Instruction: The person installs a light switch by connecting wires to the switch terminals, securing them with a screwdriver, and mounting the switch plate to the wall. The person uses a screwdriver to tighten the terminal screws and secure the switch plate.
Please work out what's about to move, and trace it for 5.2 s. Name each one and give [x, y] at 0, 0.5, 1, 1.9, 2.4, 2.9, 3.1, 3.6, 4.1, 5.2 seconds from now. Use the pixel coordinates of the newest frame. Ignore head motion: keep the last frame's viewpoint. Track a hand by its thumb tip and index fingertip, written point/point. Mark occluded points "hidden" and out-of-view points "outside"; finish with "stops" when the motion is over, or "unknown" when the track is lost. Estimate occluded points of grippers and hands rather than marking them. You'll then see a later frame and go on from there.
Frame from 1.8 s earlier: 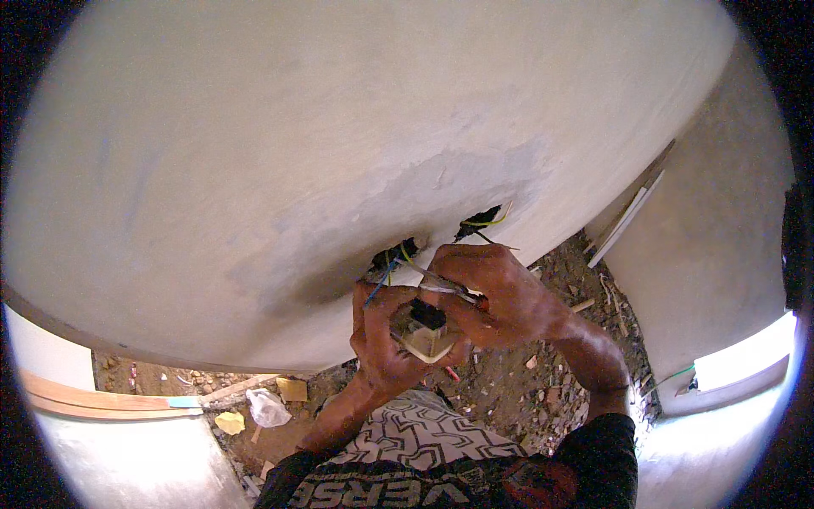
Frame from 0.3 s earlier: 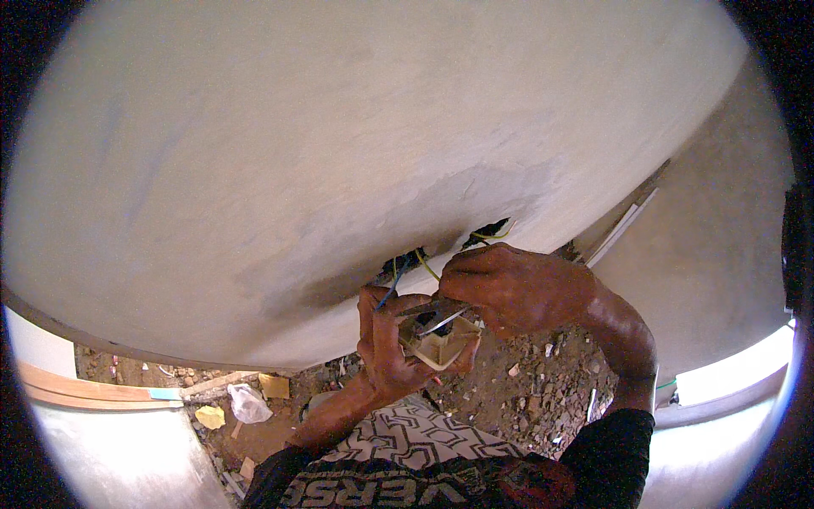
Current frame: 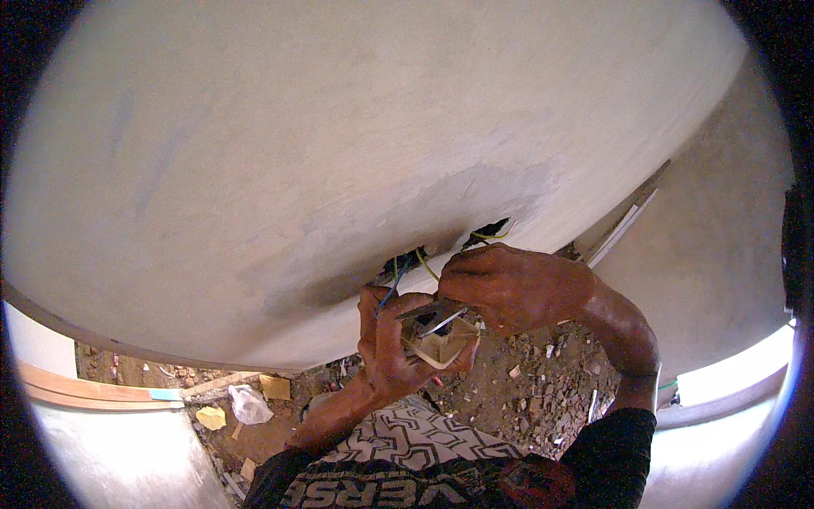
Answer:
cream light switch plate: [441, 340] [442, 344] [442, 338] [433, 339] [436, 347] [430, 343] [425, 340] [424, 339] [423, 336] [427, 328]
orange-handled scissors: [448, 314] [449, 321] [450, 321] [458, 304] [456, 310] [473, 309] [518, 311] [478, 346] [471, 352] [463, 365]
yellow and blue wires: [406, 270] [406, 272] [407, 267] [403, 271] [405, 279] stops
left hand: [469, 337]/[428, 301] [466, 340]/[430, 304] [467, 335]/[426, 296] [463, 342]/[423, 304] [468, 348]/[424, 308] [462, 355]/[401, 303] [457, 354]/[390, 305] [454, 372]/[393, 298] [373, 350]/[357, 305] [352, 324]/[375, 305]
right hand: [483, 321]/[445, 293] [480, 324]/[444, 301] [474, 319]/[450, 300] [456, 318]/[434, 304] [464, 312]/[429, 303] [472, 308]/[441, 287] [478, 316]/[475, 281] [433, 354]/[459, 326] [451, 343]/[455, 324] [408, 358]/[459, 311]

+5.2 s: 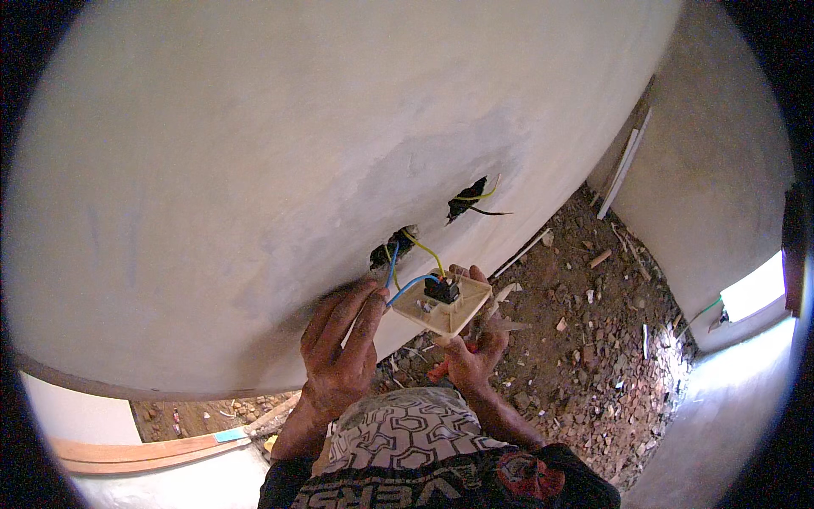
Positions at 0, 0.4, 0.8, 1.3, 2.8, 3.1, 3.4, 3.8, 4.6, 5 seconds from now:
cream light switch plate: [441, 302] [449, 296] [445, 292] [445, 293] [446, 289] [443, 287] [444, 286] [444, 286] [493, 281] [455, 300]
orange-handled scissors: [485, 328] [486, 323] [481, 320] [480, 321] [487, 304] [486, 298] [487, 296] [484, 296] [498, 300] [505, 302]
yellow and blue wires: [401, 265] [404, 265] [402, 264] [404, 263] [410, 262] [421, 255] [429, 259] [426, 262] [464, 254] [412, 274]
left hand: [365, 315]/[377, 292] [371, 312]/[382, 288] [412, 329]/[411, 319] [427, 341]/[432, 325] [362, 313]/[390, 270] [382, 291]/[416, 257] [390, 288]/[420, 255] [416, 303]/[425, 245] [461, 295]/[447, 260] [430, 318]/[431, 287]
right hand: [428, 335]/[469, 278] [420, 326]/[480, 263] [424, 321]/[475, 262] [430, 319]/[478, 262] [429, 318]/[477, 248] [429, 319]/[473, 245] [432, 318]/[471, 244] [428, 320]/[467, 247] [488, 295]/[511, 246] [481, 319]/[474, 267]

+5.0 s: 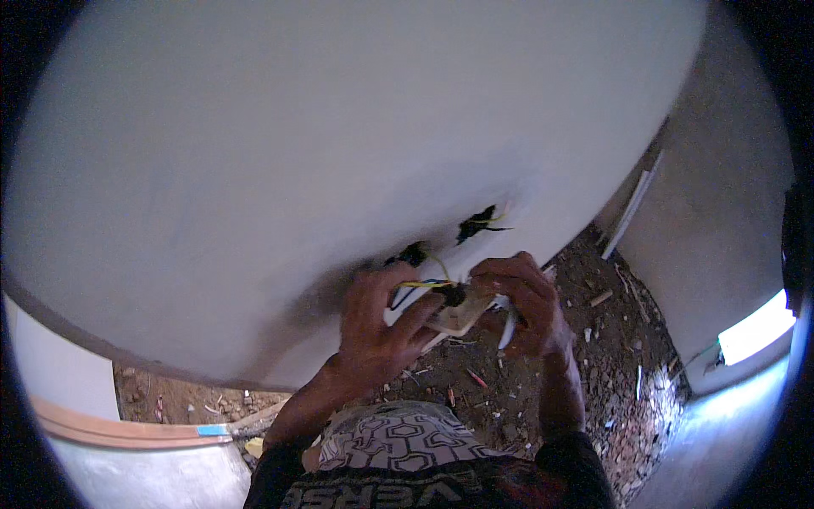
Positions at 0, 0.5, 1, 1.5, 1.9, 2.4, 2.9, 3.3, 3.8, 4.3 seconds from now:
cream light switch plate: [458, 310] [447, 316] [455, 312] [453, 316] [452, 316] [442, 314] [455, 312] [452, 314] [450, 317] [454, 321]
orange-handled scissors: [505, 316] [491, 318] [497, 311] [493, 314] [494, 315] [485, 316] [496, 307] [494, 308] [490, 312] [493, 315]
yellow and blue wires: [420, 282] [416, 286] [427, 284] [425, 287] [426, 288] [433, 281] [434, 262] stops
left hand: [432, 325]/[438, 294] [425, 327]/[434, 295] [429, 324]/[437, 299] [428, 328]/[438, 304] [430, 325]/[437, 299] [421, 333]/[430, 285] [416, 316]/[431, 273] [410, 317]/[428, 275] [411, 318]/[429, 278] [420, 311]/[437, 276]
right hand: [480, 331]/[479, 280] [467, 322]/[459, 285] [474, 336]/[463, 279] [477, 324]/[460, 279] [473, 341]/[465, 282] [470, 341]/[457, 285] [479, 336]/[460, 279] [477, 336]/[459, 279] [478, 344]/[457, 283] [481, 339]/[460, 287]

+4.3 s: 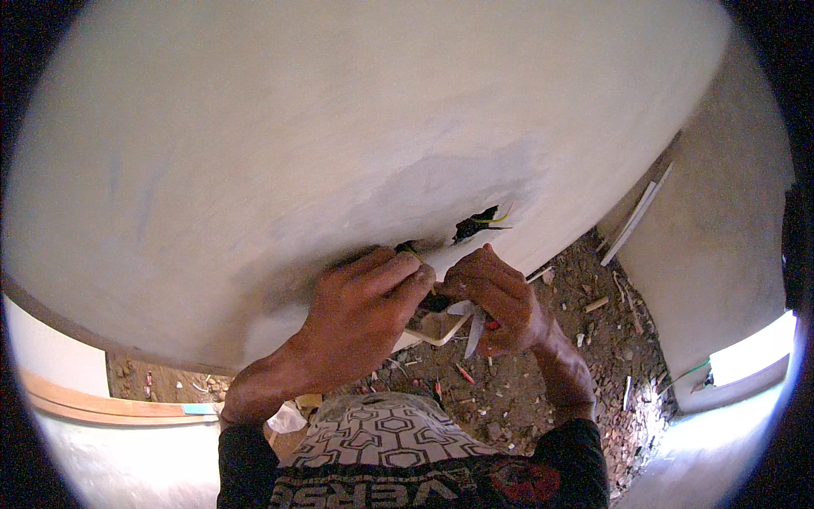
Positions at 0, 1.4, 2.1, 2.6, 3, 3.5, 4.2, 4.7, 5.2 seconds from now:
cream light switch plate: [436, 321] [430, 310] [419, 313] [417, 310] [420, 311] [429, 318] [429, 323] [437, 324] [430, 322]
orange-handled scissors: [478, 318] [477, 319] [454, 327] [457, 319] [478, 318] [497, 318] [496, 325] [502, 329] [493, 335]
yellow and blue wires: [417, 258] hidden hidden hidden [394, 280] [392, 282] [396, 284] [411, 282] [404, 275]
left hand: [402, 308]/[422, 273] [402, 300]/[393, 296] [404, 293]/[391, 295] [406, 293]/[394, 282] [360, 302]/[367, 280] [358, 317]/[355, 296] [345, 319]/[358, 305] [359, 320]/[372, 302] [346, 309]/[358, 285]
right hand: [463, 342]/[446, 286] [446, 310]/[457, 297] [456, 325]/[453, 302] [450, 320]/[445, 295] [441, 312]/[458, 299] [453, 318]/[466, 300] [465, 317]/[468, 320] [461, 328]/[467, 315] [454, 324]/[445, 283]

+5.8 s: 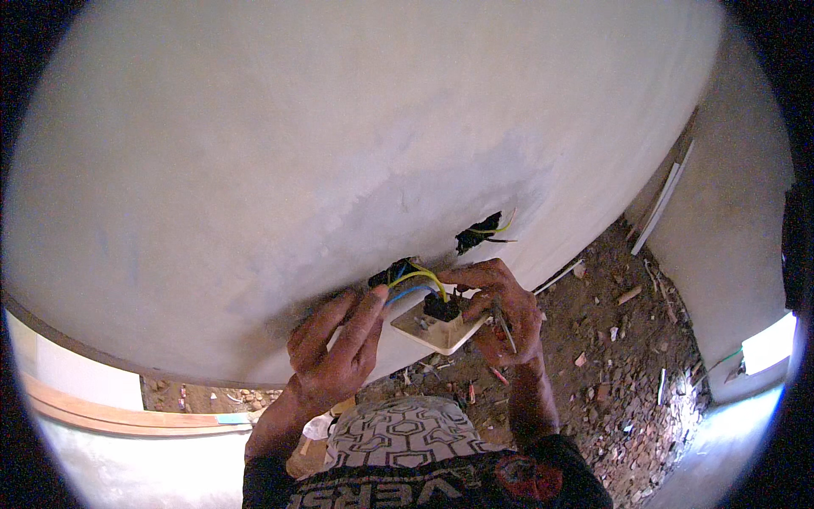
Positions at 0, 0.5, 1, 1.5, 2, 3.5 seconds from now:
cream light switch plate: [440, 319] [439, 322] [438, 320] [447, 318] [447, 316] [421, 229]
orange-handled scissors: [500, 323] [485, 318] [487, 322] [497, 324] [496, 319] [518, 342]
yellow and blue wires: [412, 277] [426, 278] [417, 278] [422, 274] [422, 270] [361, 233]
left hand: [376, 313]/[380, 293] [378, 334]/[397, 291] [370, 321]/[365, 298] [375, 316]/[375, 293] [372, 311]/[377, 294] [345, 300]/[336, 271]
right hand: [468, 316]/[456, 287] [481, 335]/[467, 314] [474, 327]/[464, 304] [483, 328]/[474, 307] [472, 324]/[463, 283] [475, 337]/[491, 309]

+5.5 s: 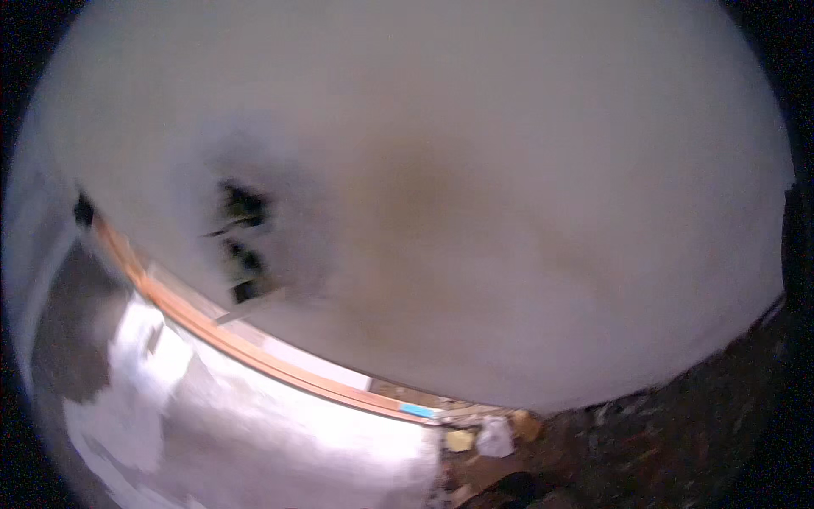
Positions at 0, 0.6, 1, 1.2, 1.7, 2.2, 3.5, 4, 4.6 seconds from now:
cream light switch plate: [251, 304] [251, 304] [251, 304] [251, 304] [282, 280] [371, 319] [349, 320] [354, 329] [355, 316]
orange and cream screwdriver: hidden [615, 467] [290, 501] [108, 358] [165, 273] [258, 304] [324, 321] [339, 333] [384, 287]
yellow and blue wires: [246, 265] [246, 265] [240, 213] [248, 200] [296, 213] [375, 233] [361, 246] [358, 241] [355, 227]
left hand: [500, 507]/[496, 494] [347, 344]/[342, 337] [232, 253]/[229, 224] [229, 233]/[257, 201] [268, 223]/[305, 187] [349, 263]/[381, 213] [348, 276]/[363, 221] [342, 284]/[366, 231] [340, 277]/[366, 230]
right hand: [635, 439]/[644, 436] [662, 438]/[687, 393] outside unknown

